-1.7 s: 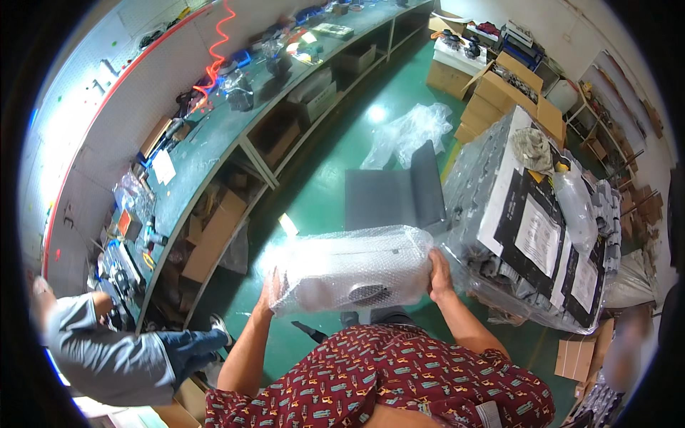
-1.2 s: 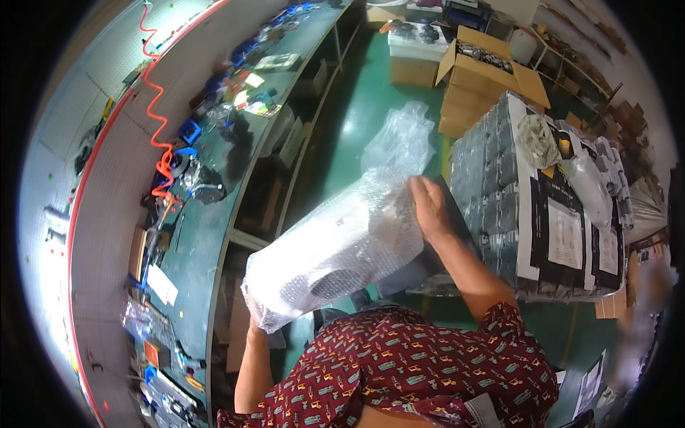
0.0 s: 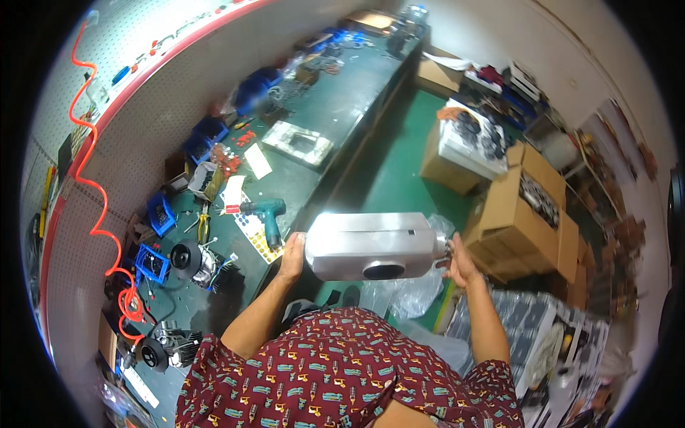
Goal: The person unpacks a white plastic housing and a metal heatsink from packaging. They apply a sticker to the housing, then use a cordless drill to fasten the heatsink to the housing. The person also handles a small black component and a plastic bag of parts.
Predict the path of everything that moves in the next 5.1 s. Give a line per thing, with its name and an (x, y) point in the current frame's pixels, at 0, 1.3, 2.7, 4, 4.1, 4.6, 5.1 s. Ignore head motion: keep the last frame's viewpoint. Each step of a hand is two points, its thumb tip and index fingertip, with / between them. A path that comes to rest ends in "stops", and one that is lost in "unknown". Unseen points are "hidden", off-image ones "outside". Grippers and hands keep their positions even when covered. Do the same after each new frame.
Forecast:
silver-white heater housing: (371, 246) (295, 125) (288, 118) stops
gold round sticker sheet: (260, 235) (260, 235) (260, 235) (228, 164) (239, 146) (277, 121) (298, 95)
left hand: (301, 235)/(310, 240) (255, 122)/(260, 127) (269, 169)/(248, 164) (237, 209)/(236, 215) (249, 195)/(246, 200) (275, 138)/(270, 141) (297, 115)/(295, 118)
right hand: (458, 234)/(436, 242) (338, 144)/(346, 125) (370, 147)/(371, 142) (260, 150)/(260, 156) (251, 147)/(251, 148) (283, 126)/(277, 125) (299, 107)/(296, 111)

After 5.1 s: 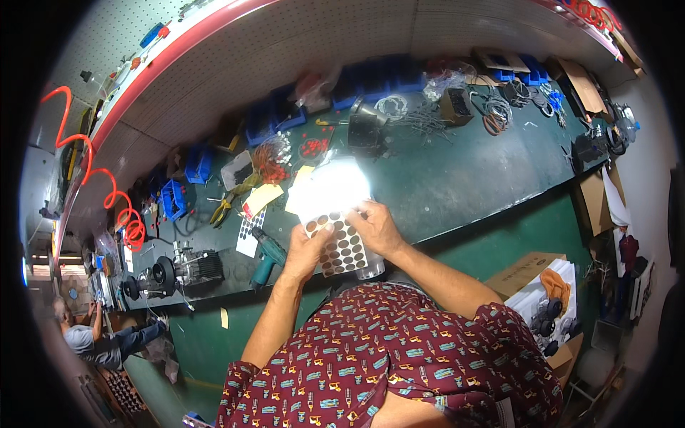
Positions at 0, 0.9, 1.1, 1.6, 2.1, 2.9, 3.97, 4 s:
gold round sticker sheet: (332, 223) (340, 233) (339, 234) (333, 235) (291, 255) (296, 261) (233, 250) (231, 249)
left hand: (333, 227)/(336, 220) (330, 216)/(335, 216) (331, 212)/(335, 220) (332, 219)/(333, 224) (283, 242)/(288, 248) (290, 247)/(294, 254) (235, 244)/(233, 242) (233, 245)/(229, 241)
right hand: (345, 216)/(344, 212) (356, 207)/(350, 201) (356, 217)/(342, 208) (341, 218)/(345, 203) (364, 223)/(375, 210) (366, 225)/(376, 215) (378, 226)/(386, 213) (378, 226)/(386, 214)

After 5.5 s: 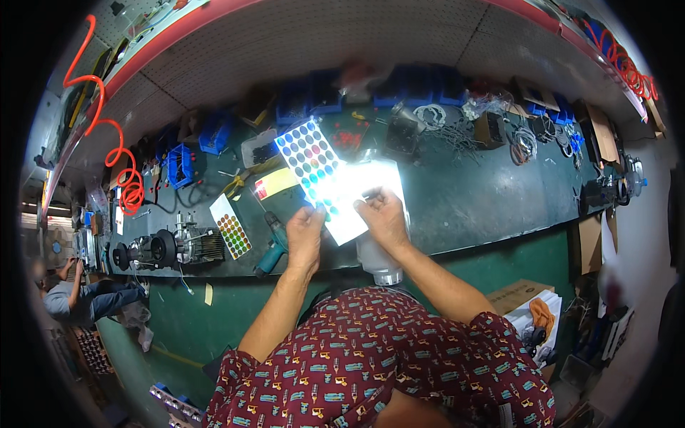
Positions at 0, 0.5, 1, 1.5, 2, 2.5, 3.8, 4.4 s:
blue-silver round sticker sheet: (321, 180) (329, 171) (360, 204) (361, 213) (324, 224) (325, 237) (324, 238) (276, 183)
left hand: (322, 207)/(323, 215) (350, 206)/(349, 212) (349, 216)/(352, 199) (347, 224)/(354, 210) (314, 236)/(313, 219) (317, 242)/(317, 229) (315, 242)/(316, 230) (265, 190)/(261, 176)
right hand: (357, 206)/(362, 193) (360, 217)/(362, 210) (375, 199)/(373, 201) (363, 210)/(363, 200) (394, 198)/(404, 187) (386, 209)/(399, 198) (388, 208)/(398, 199) (416, 273)/(419, 270)

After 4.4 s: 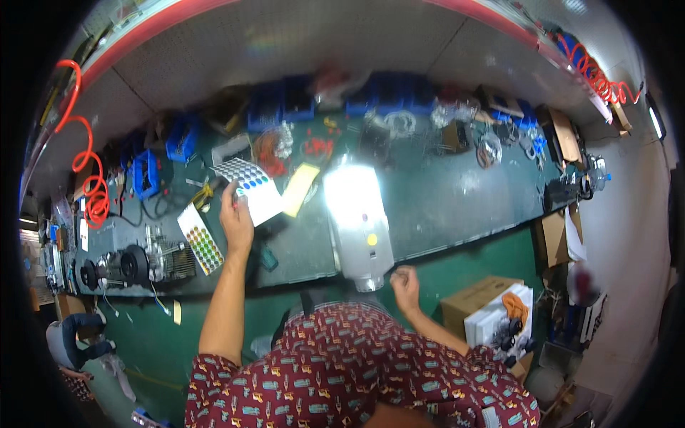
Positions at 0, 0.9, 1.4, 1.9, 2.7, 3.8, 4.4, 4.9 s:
silver-white heater housing: (359, 223) (348, 216) (350, 214) (344, 212) (348, 211) (357, 209) stops
blue-silver round sticker sheet: (250, 189) (254, 148) stops
yellow label backing strip: (251, 190) (251, 190) (251, 190) (251, 190) (251, 190) (254, 188) (266, 199) (289, 205)
teal cordless drill: (264, 257) (258, 249) (255, 288) (286, 296) (273, 287) (268, 249) stops
left hand: (241, 197)/(236, 182) (256, 268)/(241, 244) (252, 303)/(245, 283) (278, 309)/(270, 297) (271, 299)/(251, 279) (240, 200)/(239, 197) (286, 209)/(287, 202) (306, 216)/(306, 208)
right hand: (394, 277)/(396, 273) (363, 274)/(349, 271) (360, 276)/(353, 269) (355, 269)/(348, 266) (360, 268)/(352, 263) (421, 260)/(417, 257) (304, 222)/(308, 203) (343, 215)/(336, 214)

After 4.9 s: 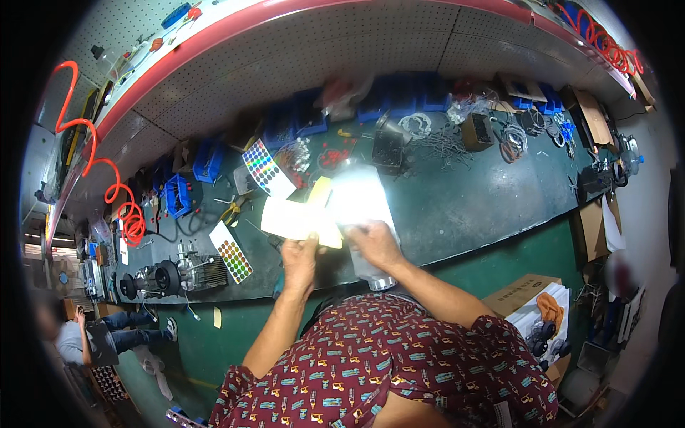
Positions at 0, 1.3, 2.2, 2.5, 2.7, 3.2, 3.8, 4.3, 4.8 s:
yellow label backing strip: (300, 221) (262, 232) stops
teal cordless drill: (280, 284) (280, 284) (280, 284) (280, 284) (280, 284) (280, 284) (280, 284) (280, 284) (291, 257)
red rectangular label: hidden (357, 225) (362, 216) (357, 190) (356, 180) stops
left hand: (315, 231)/(315, 223) (361, 233)/(361, 230) (348, 215)/(347, 218) (346, 195)/(343, 197) (344, 188)/(333, 181) (344, 187)/(330, 179) (344, 186)/(331, 178) (315, 221)/(304, 216) (295, 277)/(281, 264)
right hand: (350, 228)/(345, 227) (372, 231)/(372, 220) (373, 211)/(375, 210) (368, 188)/(370, 186) (368, 179)/(374, 173) (365, 177)/(375, 170) (365, 178)/(375, 171) (340, 224)/(337, 216) (396, 241)/(389, 228)

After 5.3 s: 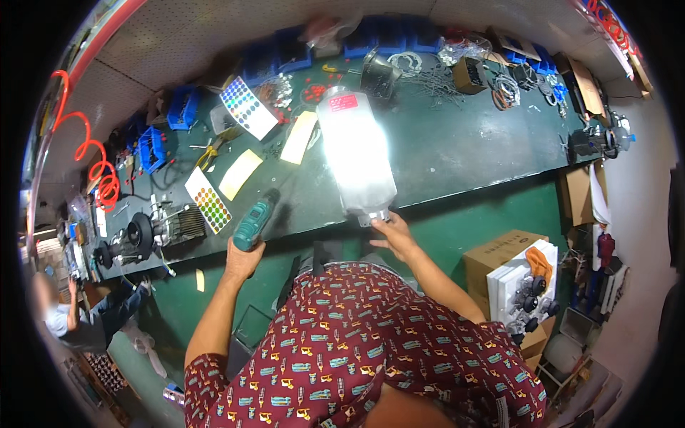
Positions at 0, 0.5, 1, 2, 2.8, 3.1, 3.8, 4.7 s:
teal cordless drill: (254, 223) (283, 257) (314, 238) (285, 252) (240, 105) (258, 70) (303, 39) (343, 43)
left hand: (261, 244)/(255, 229) (292, 271)/(289, 251) (303, 250)/(300, 233) (289, 269)/(291, 237) (259, 132)/(256, 112) (277, 101)/(280, 85) (297, 76)/(304, 67) (315, 66)/(318, 59)
right hand: (373, 221)/(380, 213) (361, 219)/(363, 211) (359, 217)/(358, 214) (339, 216)/(329, 220) (422, 171)/(430, 159) (416, 209)/(419, 206) (362, 247)/(372, 233) (365, 239)/(368, 226)

